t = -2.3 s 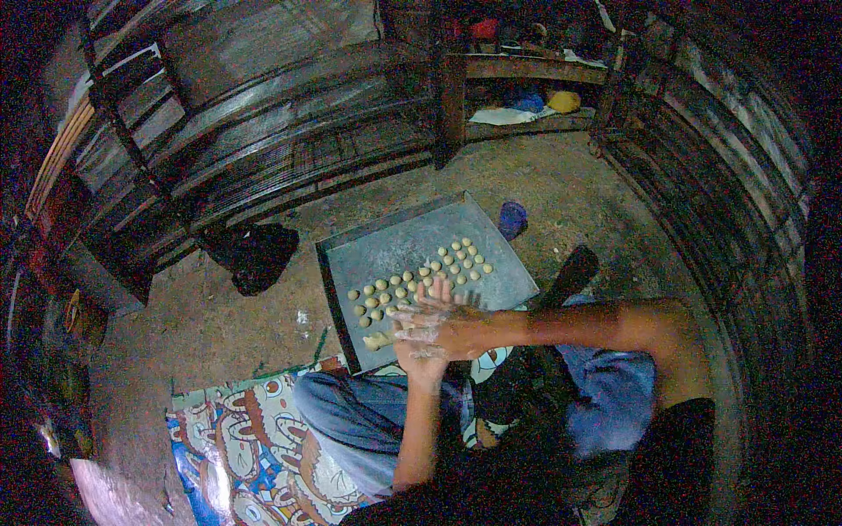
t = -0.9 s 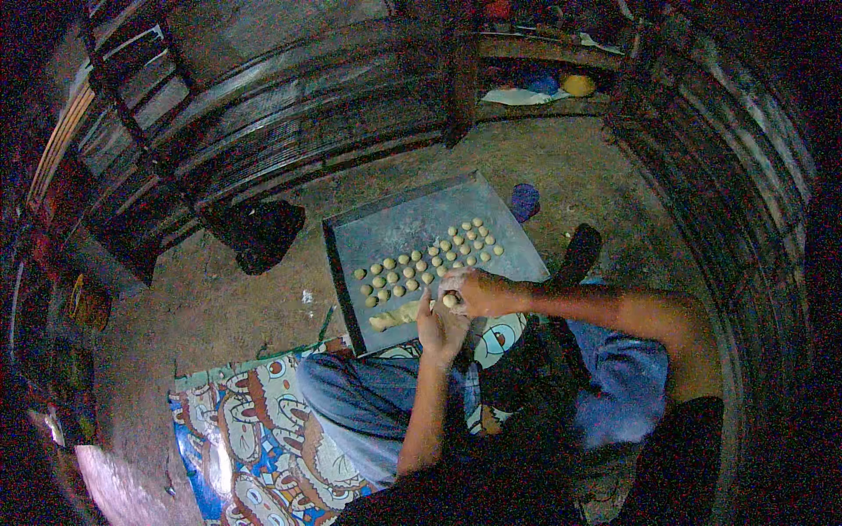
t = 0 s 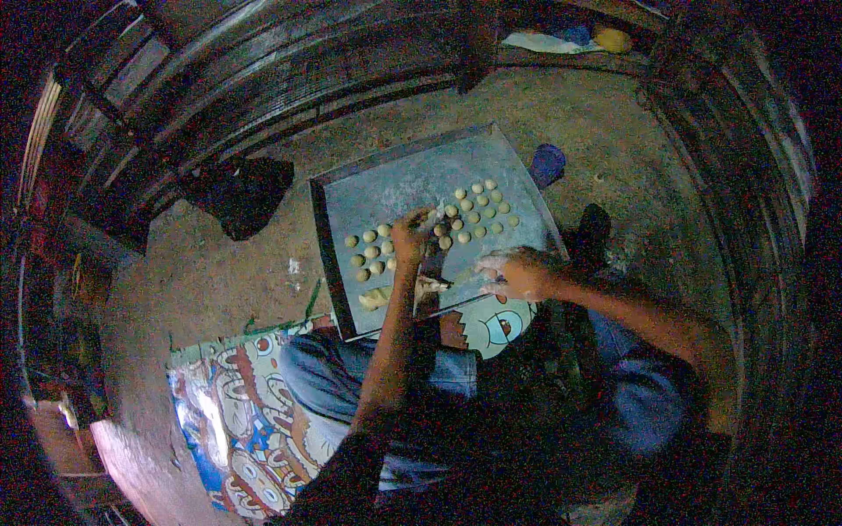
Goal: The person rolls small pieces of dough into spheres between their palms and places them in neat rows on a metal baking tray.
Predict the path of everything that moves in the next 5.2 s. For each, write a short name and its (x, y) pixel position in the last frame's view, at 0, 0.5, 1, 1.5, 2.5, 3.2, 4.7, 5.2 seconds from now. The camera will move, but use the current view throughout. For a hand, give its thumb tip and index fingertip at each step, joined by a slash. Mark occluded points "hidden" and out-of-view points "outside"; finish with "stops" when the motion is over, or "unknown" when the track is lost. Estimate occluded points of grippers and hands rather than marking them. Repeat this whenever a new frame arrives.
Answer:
left hand: (432, 217)/(429, 213) (453, 201)/(452, 198) (443, 203)/(449, 199) (420, 228)/(422, 214) (441, 293)/(452, 277) (439, 299)/(452, 281) (445, 299)/(454, 279) (447, 298)/(452, 279)
right hand: (486, 292)/(480, 272) (499, 308)/(496, 291) (502, 307)/(501, 293) (504, 293)/(506, 288) (482, 250)/(473, 240) (484, 215)/(465, 197) (474, 204)/(463, 191) (459, 256)/(461, 249)

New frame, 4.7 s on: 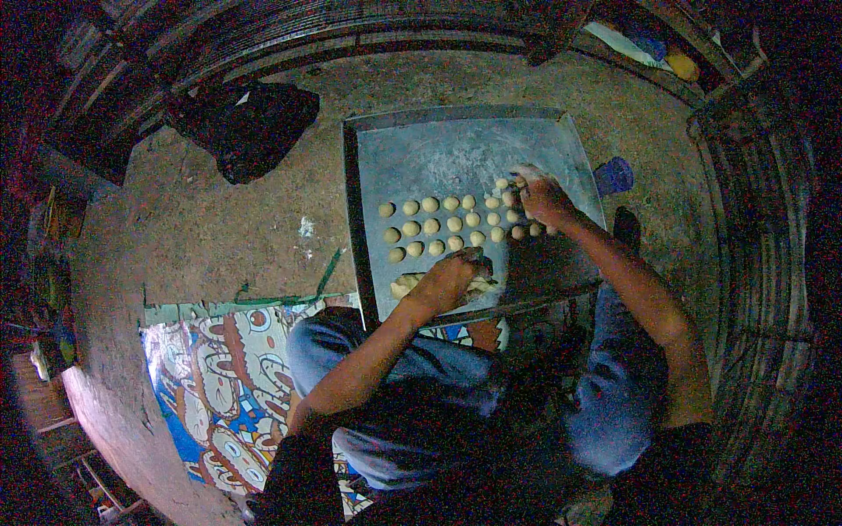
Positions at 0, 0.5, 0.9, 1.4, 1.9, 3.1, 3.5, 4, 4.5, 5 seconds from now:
long strip of dough: (422, 283) (422, 283) (442, 283) (440, 283) (438, 283) (445, 273) stops
small piece of dough: hidden hidden hidden hidden (490, 281) (542, 275) (542, 272) (533, 276) (536, 274) (526, 258)
left hand: (473, 292)/(488, 273) (473, 289)/(483, 271) (460, 286)/(470, 265) (462, 286)/(471, 268) (456, 282)/(471, 271) (459, 275)/(470, 265) (458, 278)/(469, 268) stops
right hand: (525, 194)/(514, 175) (497, 248)/(499, 240) (478, 292)/(474, 272) (481, 290)/(480, 281) (492, 292)/(488, 281) (536, 285)/(537, 270) (530, 282)/(535, 279) (527, 277)/(535, 282) (530, 279)/(530, 278) (526, 260)/(544, 261)

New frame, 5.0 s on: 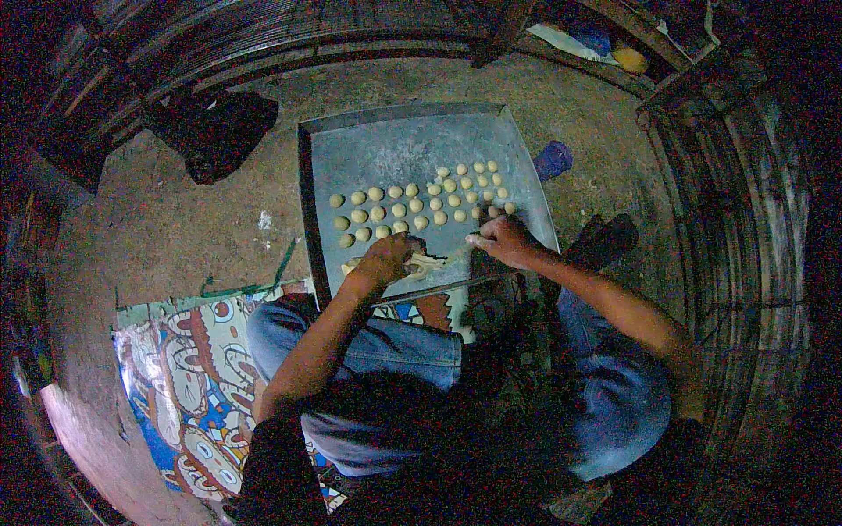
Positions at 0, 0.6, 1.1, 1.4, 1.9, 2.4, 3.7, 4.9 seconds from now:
long strip of dough: (396, 266) (395, 265) (395, 264) (396, 264) (396, 264) (396, 264) (395, 264) (359, 364)
left hand: (411, 270)/(421, 254) (411, 269)/(420, 252) (413, 269)/(420, 256) (413, 268)/(422, 250) (412, 269)/(420, 252) (415, 268)/(422, 254) (426, 261)/(433, 250) (440, 296)/(486, 250)
right hand: (474, 242)/(492, 241) (476, 253)/(479, 238) (478, 244)/(473, 232) (476, 259)/(479, 240) (476, 262)/(488, 244) (479, 249)/(481, 235) (479, 258)/(479, 248) (401, 347)/(385, 305)

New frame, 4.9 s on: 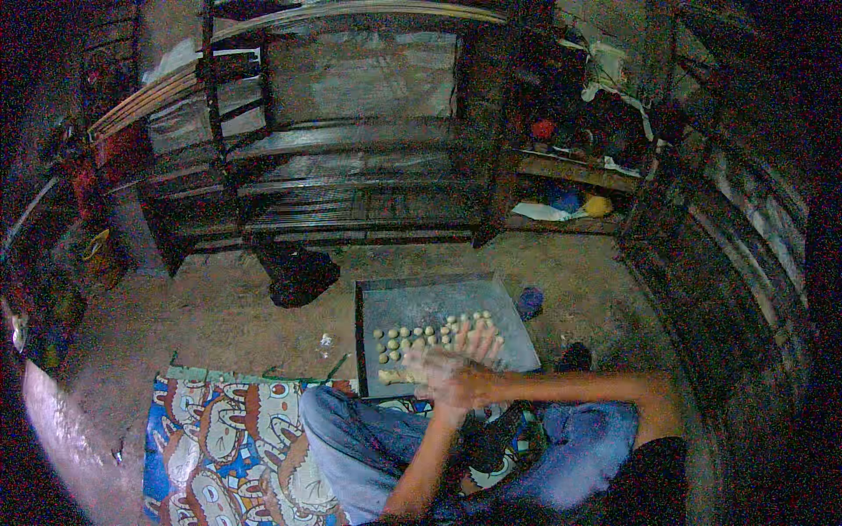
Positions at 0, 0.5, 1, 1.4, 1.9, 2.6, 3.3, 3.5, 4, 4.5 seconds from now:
left hand: (442, 348)/(468, 324) (423, 361)/(458, 328) (433, 357)/(475, 329) (421, 363)/(462, 333) (414, 358)/(451, 322) (431, 361)/(472, 332) (429, 351)/(461, 324) (452, 362)/(481, 340) (434, 348)/(473, 322) (432, 354)/(472, 326)
right hand: (419, 392)/(410, 365) (423, 402)/(409, 369) (418, 399)/(402, 362) (422, 399)/(402, 360) (431, 412)/(403, 375) unknown

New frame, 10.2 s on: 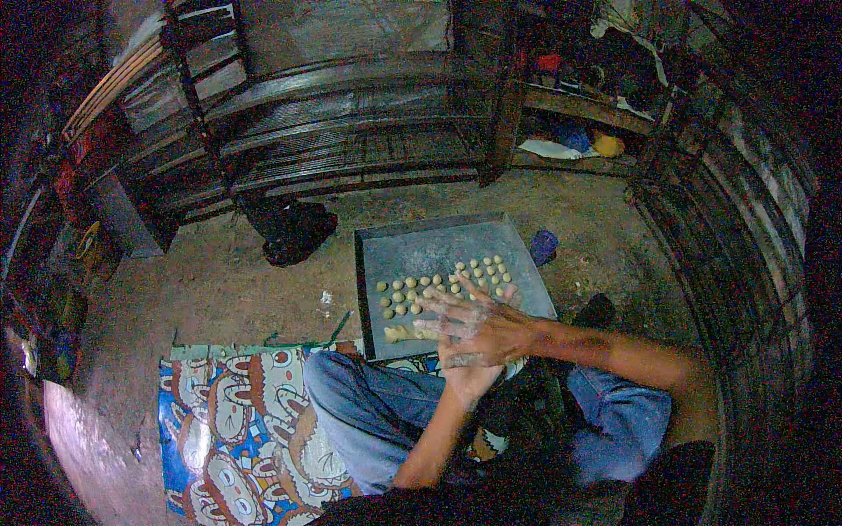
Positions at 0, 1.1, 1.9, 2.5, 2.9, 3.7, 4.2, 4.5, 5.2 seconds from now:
left hand: (463, 324)/(485, 294) (439, 319)/(491, 283) (406, 313)/(455, 280) (425, 316)/(471, 288) (407, 314)/(451, 273) (411, 310)/(458, 271) (430, 307)/(478, 277) (452, 318)/(480, 270) (436, 310)/(477, 274)

